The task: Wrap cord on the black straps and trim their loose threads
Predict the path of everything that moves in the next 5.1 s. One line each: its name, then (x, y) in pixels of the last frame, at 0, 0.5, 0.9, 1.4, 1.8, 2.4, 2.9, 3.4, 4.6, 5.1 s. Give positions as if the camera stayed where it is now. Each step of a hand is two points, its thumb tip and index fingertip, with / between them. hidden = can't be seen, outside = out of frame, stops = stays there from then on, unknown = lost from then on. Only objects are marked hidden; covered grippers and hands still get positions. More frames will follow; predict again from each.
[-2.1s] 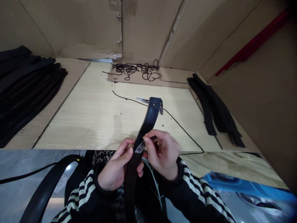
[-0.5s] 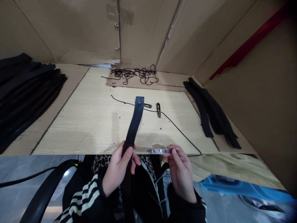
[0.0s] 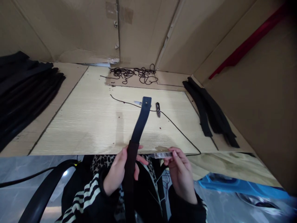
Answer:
black strap with cord wrapping: (130, 167) (131, 169) (132, 172) (130, 174) (133, 174) (135, 175) (135, 175) (135, 175) (137, 173) (132, 169)
flat metal pointed tool: (166, 155) (167, 157) (169, 158) (174, 165) (167, 165) (167, 167) (169, 172) (169, 172) (168, 159) (164, 152)
left hand: (127, 146)/(140, 145) (129, 153)/(144, 149) (126, 158)/(140, 183) (127, 157)/(134, 188) (132, 159)/(143, 178) (128, 165)/(138, 196) (128, 166)/(138, 198) (128, 166)/(136, 199) (131, 166)/(138, 196) (128, 160)/(135, 187)
right hand: (173, 150)/(169, 150) (174, 153)/(171, 151) (176, 157)/(173, 154) (181, 166)/(179, 163) (176, 155)/(165, 162) (185, 167)/(179, 164) (194, 179)/(186, 174) (195, 178)/(185, 172) (181, 153)/(175, 154) (175, 142)/(168, 147)

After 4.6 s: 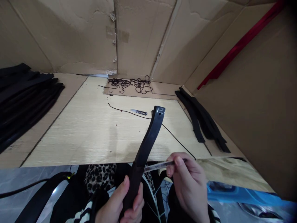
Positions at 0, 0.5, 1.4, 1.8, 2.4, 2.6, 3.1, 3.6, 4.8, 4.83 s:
black strap with cord wrapping: (135, 181) (129, 177) (132, 174) (136, 176) (134, 180) (134, 182) (136, 185) (135, 186) (126, 179) (126, 179)
flat metal pointed tool: (163, 165) (159, 158) (158, 159) (166, 161) (170, 166) (169, 166) (169, 155) (175, 170) (174, 151) (178, 151)
left hand: (129, 173)/(135, 206) (125, 168)/(132, 197) (127, 167)/(133, 197) (130, 170)/(138, 201) (128, 171)/(135, 204) (129, 171)/(136, 203) (130, 172)/(137, 206) (130, 173)/(137, 208) (125, 157)/(137, 177) (126, 157)/(137, 179)
right hand: (175, 158)/(169, 160) (169, 147)/(163, 152) (167, 152)/(163, 157) (170, 157)/(162, 158) (172, 165)/(165, 164) (167, 161)/(162, 161) (169, 150)/(164, 155) (176, 169)/(164, 166) (181, 145)/(172, 150) (187, 143)/(177, 149)

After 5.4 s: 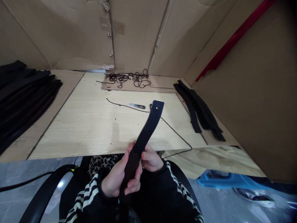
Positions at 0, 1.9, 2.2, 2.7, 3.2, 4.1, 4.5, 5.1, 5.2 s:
black strap with cord wrapping: (131, 168) hidden (2, 98) (15, 96) hidden hidden hidden hidden hidden
black curved strap: hidden hidden hidden hidden (209, 116) (120, 125) (105, 89) (101, 87) (96, 81)
flat metal pointed tool: hidden (189, 127) (183, 120) (189, 122) stops
long dark cord: (167, 123) (167, 123) (167, 123) (167, 123) (167, 123) (167, 123) (171, 127) (140, 106) (140, 102)
dark thread snips: (151, 107) (151, 107) (151, 107) (151, 107) (151, 107) (151, 107) (151, 107) (159, 109) (163, 108)
right hand: (143, 155)/(128, 148) (173, 125)/(174, 116) (178, 121)/(177, 115) (191, 120)/(196, 114) (205, 116)/(211, 119) (125, 148)/(123, 134) (150, 125)/(151, 117) (160, 119)/(162, 113) (163, 118)/(165, 113)

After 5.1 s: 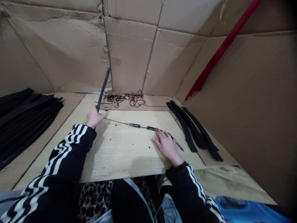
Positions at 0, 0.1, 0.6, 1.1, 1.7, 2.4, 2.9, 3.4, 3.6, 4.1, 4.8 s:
black curved strap: (98, 108) (94, 105) (20, 84) (44, 130) (105, 145) (141, 170) (124, 164) (127, 169) (127, 170) (124, 173) (127, 175)
long dark cord: (135, 125) (134, 122) (109, 117) hidden (136, 155) (151, 143) (147, 157) (136, 174) (135, 175) (135, 174) (132, 173)
dark thread snips: (152, 128) (156, 128) (161, 130) (159, 132) stops
left hand: (106, 115)/(100, 109) (104, 111)/(97, 104) (56, 80)/(26, 66) (64, 125)/(57, 100) (107, 138)/(117, 129) (134, 171)/(150, 174) (121, 158)/(129, 147) (127, 169)/(125, 151) (123, 165)/(126, 151) (127, 165)/(127, 157) (129, 169)/(126, 156)
right hand: (154, 138)/(156, 132) (157, 137)/(159, 131) (160, 135)/(164, 130) (153, 142)/(149, 136) (136, 160)/(126, 166) (151, 147)/(138, 149) (148, 165)/(138, 163) (136, 178)/(131, 188) (134, 177)/(130, 191) (137, 175)/(133, 177) (132, 170)/(131, 171)

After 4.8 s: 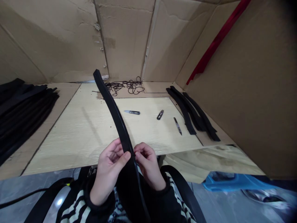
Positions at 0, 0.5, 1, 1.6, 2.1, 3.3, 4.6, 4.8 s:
black curved strap: (129, 156) (120, 133) (115, 132) (115, 135) (117, 143) (128, 146) (128, 151) (126, 153)
long dark cord: (134, 154) (125, 132) (119, 134) (119, 135) (122, 140) (127, 142) (126, 153) (126, 151)
left hand: (130, 150)/(127, 139) (121, 130)/(112, 130) (117, 129)/(108, 129) (118, 131)/(110, 129) (116, 138)/(112, 130) (129, 148)/(131, 140) (121, 150)/(122, 174) (114, 146)/(130, 164)
right hand: (134, 151)/(133, 152) (116, 144)/(110, 145) (121, 141)/(117, 132) (120, 137)/(121, 139) (120, 141)/(118, 140) (127, 141)/(129, 146) (125, 152)/(125, 149) (128, 148)/(132, 152)

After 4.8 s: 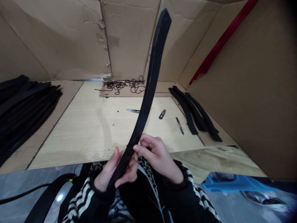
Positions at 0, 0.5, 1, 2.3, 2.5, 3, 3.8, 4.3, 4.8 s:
black curved strap: (130, 150) (133, 153) (134, 143) (131, 153) (135, 144) (135, 154) (137, 154) (135, 148) (135, 151)
long dark cord: (129, 149) (133, 151) (133, 141) (130, 152) (135, 142) (134, 155) (137, 157) (135, 147) (134, 153)
left hand: (118, 143)/(134, 161) (126, 150)/(135, 169) (130, 142)/(133, 155) (130, 150)/(131, 178) (132, 143)/(137, 156) (133, 150)/(128, 178) (133, 153)/(128, 181) (132, 148)/(137, 159) (129, 149)/(131, 173)
right hand: (131, 145)/(136, 149) (135, 153)/(127, 144) (135, 139)/(147, 146) (131, 150)/(138, 152) (136, 139)/(146, 146) (134, 155)/(137, 153) (137, 154)/(131, 153) (137, 144)/(144, 152) (135, 150)/(134, 151)

